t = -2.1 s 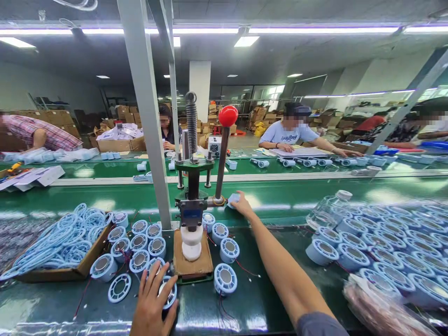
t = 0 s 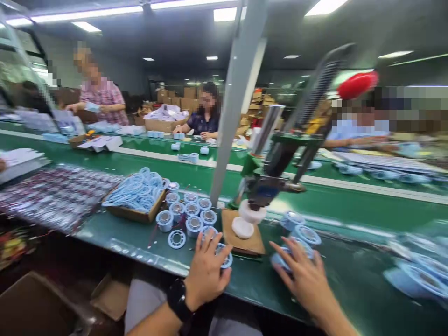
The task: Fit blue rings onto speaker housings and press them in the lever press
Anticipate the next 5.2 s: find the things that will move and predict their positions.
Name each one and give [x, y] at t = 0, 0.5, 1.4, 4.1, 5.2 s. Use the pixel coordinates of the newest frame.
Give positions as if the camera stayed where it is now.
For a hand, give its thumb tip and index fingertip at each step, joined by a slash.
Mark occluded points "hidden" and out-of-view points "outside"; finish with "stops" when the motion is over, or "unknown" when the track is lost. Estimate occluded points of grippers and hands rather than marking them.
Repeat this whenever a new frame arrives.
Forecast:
blue speaker housing: [222, 257] [222, 257] [243, 268] [243, 226] [243, 226]
blue speaker housing: [209, 234] [209, 234] [209, 234] [209, 234] [214, 245]
left hand: [228, 267]/[232, 246] [158, 205]/[162, 199] [185, 252]/[182, 238] [162, 197]/[167, 192] [192, 269]/[194, 246]
right hand: [274, 264]/[266, 244] [267, 271]/[267, 248] [233, 266]/[244, 250] [257, 212]/[285, 195] [209, 253]/[208, 239]

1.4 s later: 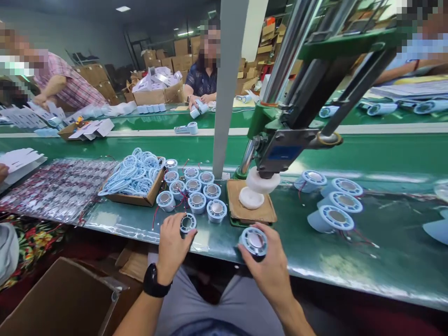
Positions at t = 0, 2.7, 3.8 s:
blue speaker housing: [253, 244] [251, 199] [251, 199]
blue speaker housing: [216, 211] [216, 211] [219, 223]
left hand: [191, 231]/[186, 218] [154, 181]/[159, 175] [200, 246]/[199, 225]
right hand: [242, 242]/[254, 225] [267, 182]/[306, 155] [214, 232]/[212, 217]

